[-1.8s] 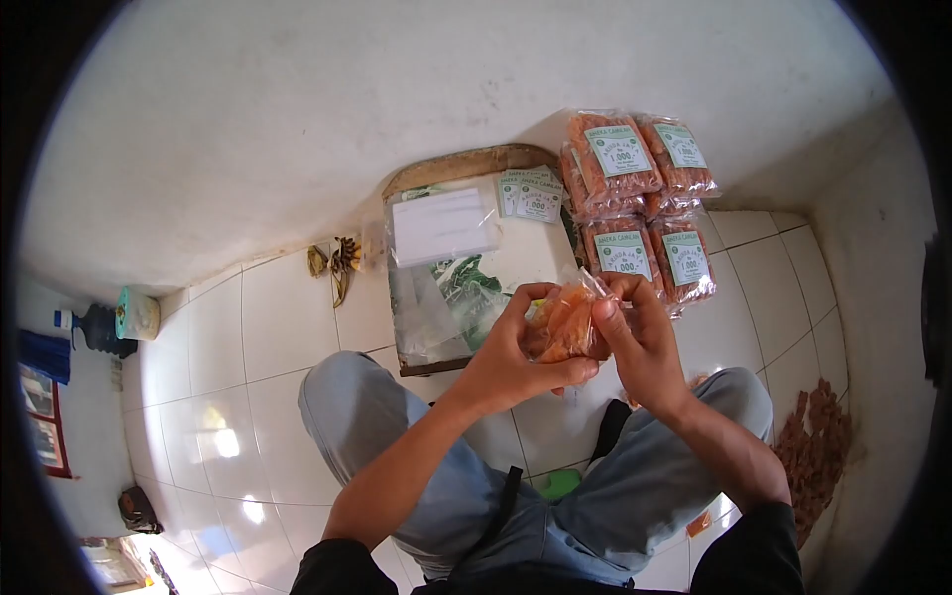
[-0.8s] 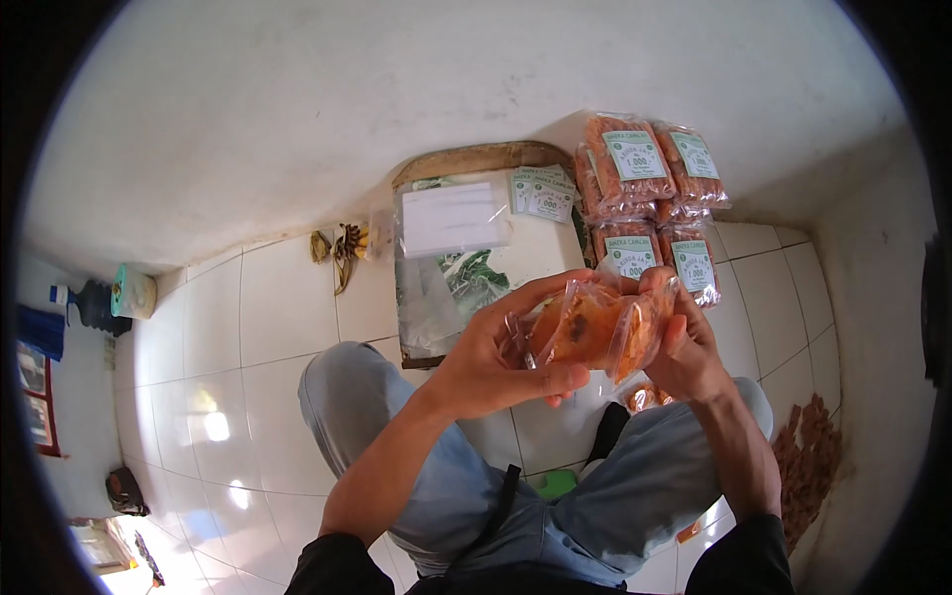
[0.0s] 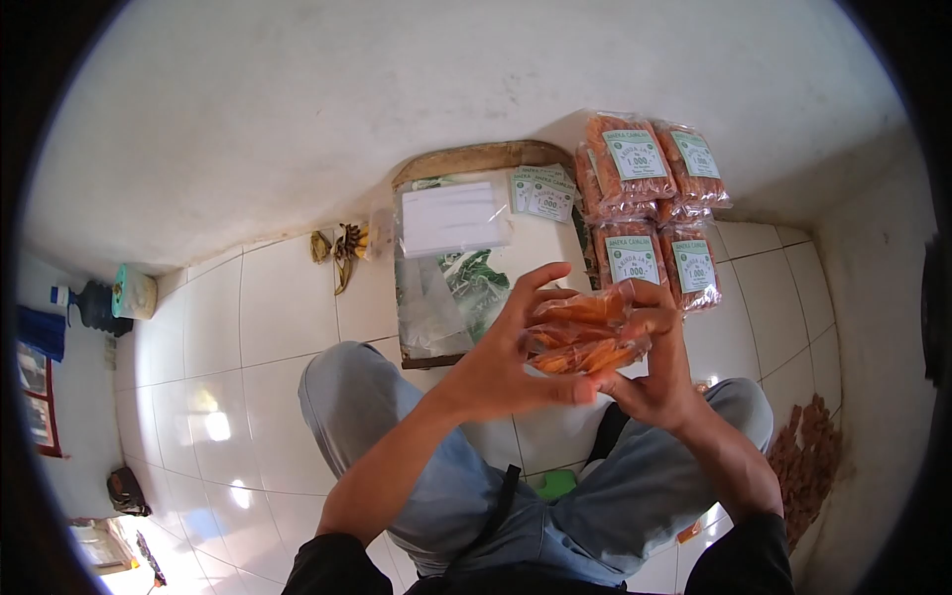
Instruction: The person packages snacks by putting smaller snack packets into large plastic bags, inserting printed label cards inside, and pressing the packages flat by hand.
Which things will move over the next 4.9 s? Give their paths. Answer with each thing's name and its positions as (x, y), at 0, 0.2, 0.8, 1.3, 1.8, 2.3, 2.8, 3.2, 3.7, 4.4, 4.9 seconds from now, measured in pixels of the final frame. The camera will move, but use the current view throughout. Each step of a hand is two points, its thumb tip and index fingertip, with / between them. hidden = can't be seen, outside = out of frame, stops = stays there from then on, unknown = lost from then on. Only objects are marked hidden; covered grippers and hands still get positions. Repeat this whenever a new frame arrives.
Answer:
bunch of small orange snack packets: (586, 333) (587, 330) (573, 342) (568, 341) (562, 315) (556, 317) (552, 310) (552, 336) (574, 332) (630, 352) (561, 351)
large clear plastic bag: (446, 302) (446, 302) (446, 302) (446, 302) (446, 302) (446, 302) (446, 302) (446, 302) (446, 302) (500, 329) (495, 329)
left hand: (597, 403)/(572, 270) (593, 351)/(563, 284) (541, 288)/(584, 317) (536, 282)/(578, 312) (575, 304)/(540, 275) (540, 298)/(547, 280) (487, 287)/(518, 280) (539, 317)/(521, 304) (554, 326)/(506, 295) (556, 354)/(508, 346) (524, 369)/(512, 368)
right hand: (581, 388)/(623, 325) (574, 379)/(624, 304) (561, 384)/(572, 310) (612, 336)/(584, 306) (565, 366)/(583, 293) (559, 346)/(554, 291) (554, 347)/(559, 305) (555, 371)/(558, 319) (574, 376)/(589, 314) (625, 369)/(634, 341) (554, 353)/(553, 328)

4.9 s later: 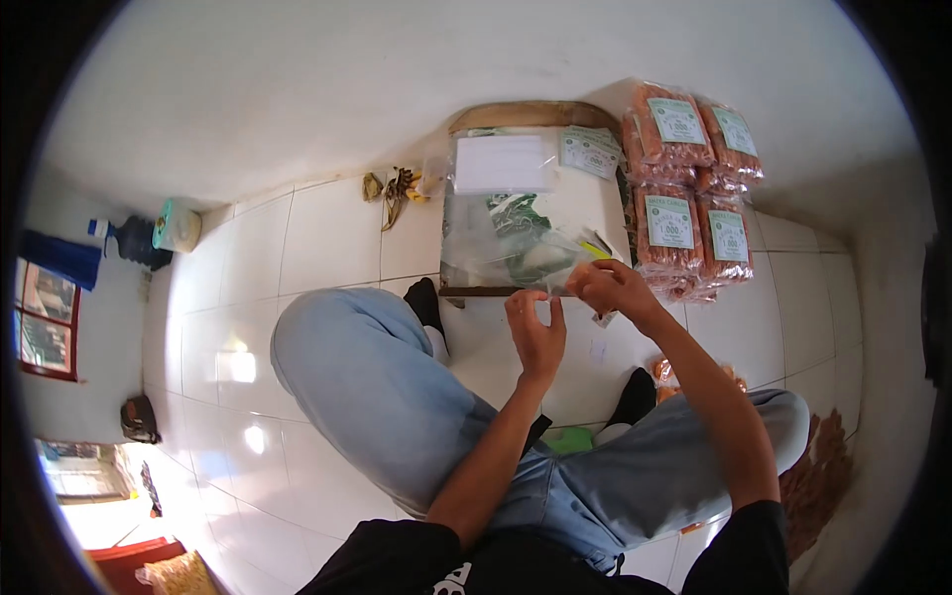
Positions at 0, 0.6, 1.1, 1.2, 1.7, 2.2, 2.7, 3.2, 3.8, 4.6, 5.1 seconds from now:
bunch of small orange snack packets: (593, 287) (541, 265) (538, 253) (537, 257) (515, 268) (515, 262) (514, 270) (510, 268) (510, 270) (503, 270) (494, 270)
large clear plastic bag: (533, 262) (513, 256) (537, 260) (540, 265) (523, 277) (530, 273) (534, 275) (527, 274) (537, 281) (531, 276) (525, 271)
left hand: (556, 301)/(545, 297) (573, 310)/(567, 306) (573, 325)/(563, 314) (525, 275)/(489, 271) (497, 250)/(497, 250) (517, 243)/(509, 267) (511, 233)/(491, 224) (515, 239)/(499, 220) (509, 234)/(489, 214) (496, 234)/(481, 216) (495, 236)/(484, 220)
right hand: (586, 286)/(589, 266) (548, 261)/(542, 254) (536, 250)/(535, 234) (531, 264)/(531, 245) (509, 285)/(513, 243) (521, 271)/(523, 237) (520, 277)/(522, 244) (526, 270)/(520, 259) (510, 271)/(507, 261) (497, 281)/(500, 253) (607, 322)/(593, 322)

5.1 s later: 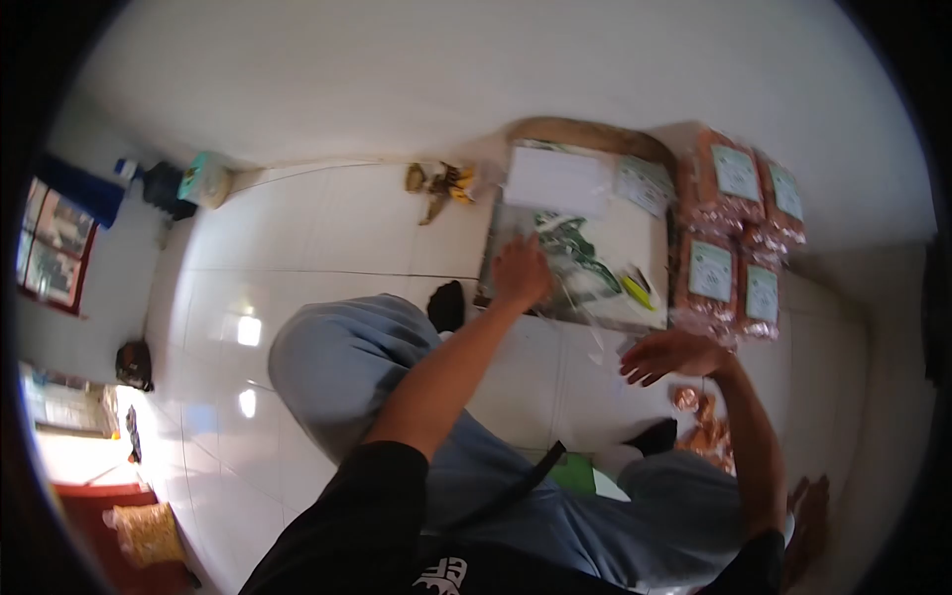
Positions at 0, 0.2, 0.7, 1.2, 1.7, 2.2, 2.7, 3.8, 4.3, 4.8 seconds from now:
large clear plastic bag: (561, 295) (568, 294) (571, 293) (570, 294) (569, 297) (568, 298) (569, 298) (570, 298) (581, 306) (578, 301)
small orange snack packet: (705, 406) (705, 406) (709, 409) (729, 380) (708, 407) hidden hidden (666, 398) (635, 379) (659, 388)
small orange snack packet: (684, 397) (684, 397) (684, 397) (684, 397) (684, 397) (681, 398) (672, 388) (634, 385) (625, 381) (653, 392)
right hand: (642, 365)/(627, 362) (720, 365)/(717, 371) (694, 416)/(708, 400) (732, 383)/(726, 368) (699, 392)/(703, 398) (680, 390)/(700, 376) (670, 397)/(679, 381) (664, 388)/(673, 382) (632, 393)/(620, 384) (660, 400)/(660, 381)

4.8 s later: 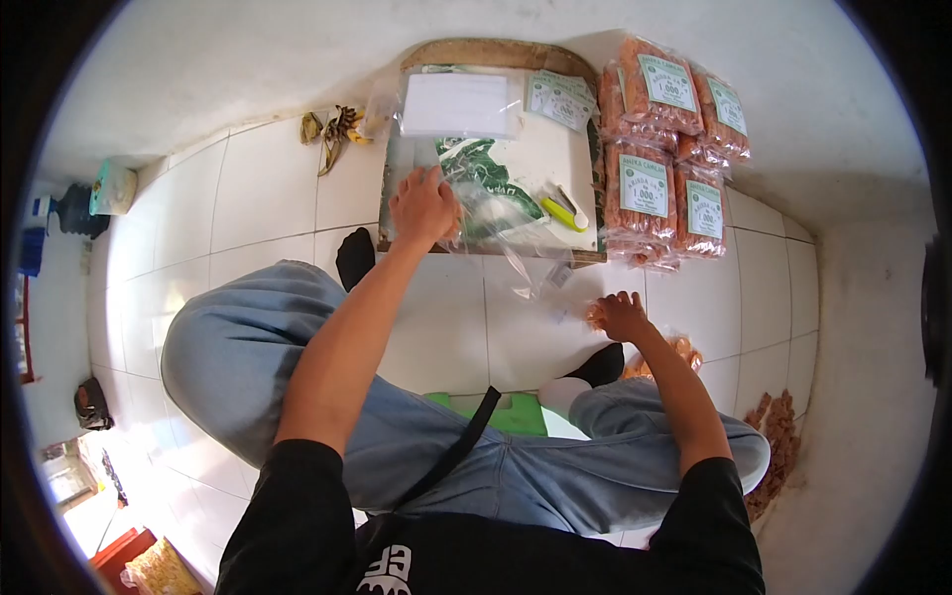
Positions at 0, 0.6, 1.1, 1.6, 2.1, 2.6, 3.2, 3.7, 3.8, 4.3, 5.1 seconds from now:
small orange snack packet: (599, 314) (612, 332) (599, 314) (613, 315) (547, 263) (512, 231) (492, 211) hidden hidden hidden hidden
small orange snack packet: (593, 317) (605, 335) (594, 317) (598, 307) (541, 259) (505, 226) (488, 205) hidden hidden hidden hidden
left hand: (445, 186)/(436, 169) (444, 185)/(436, 170) (445, 186)/(436, 170) (445, 186)/(436, 170) (447, 187)/(435, 169) (446, 189)/(436, 169) (449, 191)/(445, 169) (453, 189)/(452, 168) (451, 185)/(451, 170) (459, 183)/(461, 168) (460, 222)/(457, 150)
right hand: (602, 326)/(600, 305) (607, 342)/(609, 317) (596, 333)/(598, 307) (605, 316)/(599, 296) (540, 272)/(553, 242) (498, 248)/(516, 214) (496, 212)/(497, 192) (494, 218)/(491, 196) (484, 220)/(480, 199) (486, 211)/(475, 176) (481, 214)/(476, 190)

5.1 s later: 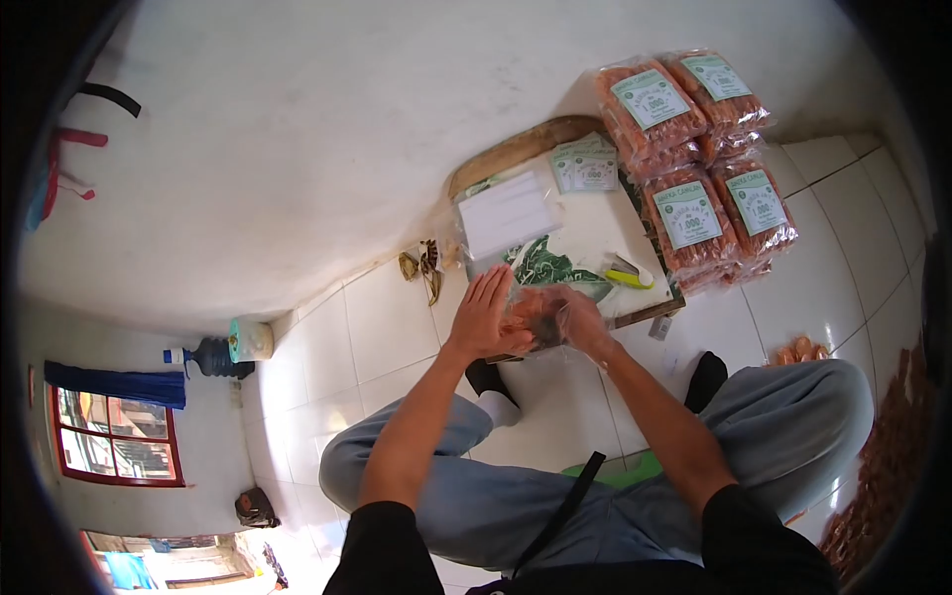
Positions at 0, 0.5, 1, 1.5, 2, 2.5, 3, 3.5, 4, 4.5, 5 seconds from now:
left hand: (530, 328)/(507, 269) (525, 358)/(513, 288) (526, 357)/(507, 282) (532, 356)/(511, 282) (494, 302)/(497, 306) (535, 298)/(512, 265) (531, 362)/(526, 282) (531, 348)/(531, 278) (530, 344)/(530, 282) (541, 346)/(530, 277) (543, 350)/(527, 277)
right hand: (552, 310)/(541, 291) (555, 305)/(534, 297) (545, 303)/(538, 292) (527, 301)/(525, 297) (542, 307)/(538, 301) (553, 312)/(544, 285) (554, 309)/(546, 288) (555, 309)/(548, 294) (560, 335)/(549, 327) (545, 344)/(537, 337) (552, 320)/(542, 301)

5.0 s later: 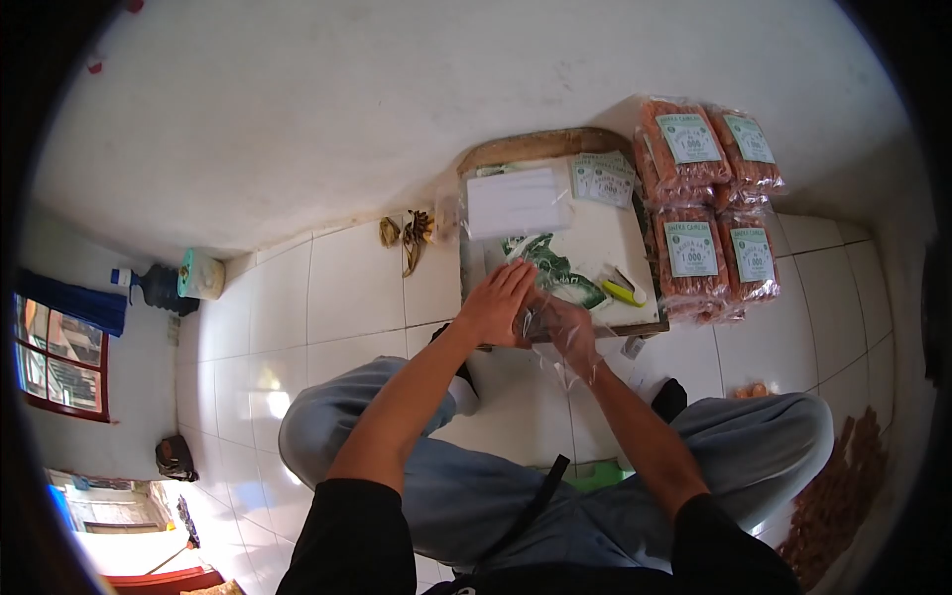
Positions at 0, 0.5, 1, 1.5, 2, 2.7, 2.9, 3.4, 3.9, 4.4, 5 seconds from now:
small orange snack packet: hidden hidden hidden hidden hidden (743, 399) (740, 399) (739, 391) (757, 397) (738, 380) (735, 376)
right hand: (546, 316)/(541, 295) (538, 319)/(533, 299) (541, 304)/(543, 295) (525, 340)/(522, 343) (527, 342)/(511, 325) (746, 398)/(754, 396) (740, 402)/(754, 393) (729, 388)/(737, 391) (763, 382)/(757, 394) (754, 368)/(775, 381) (750, 401)/(754, 403)

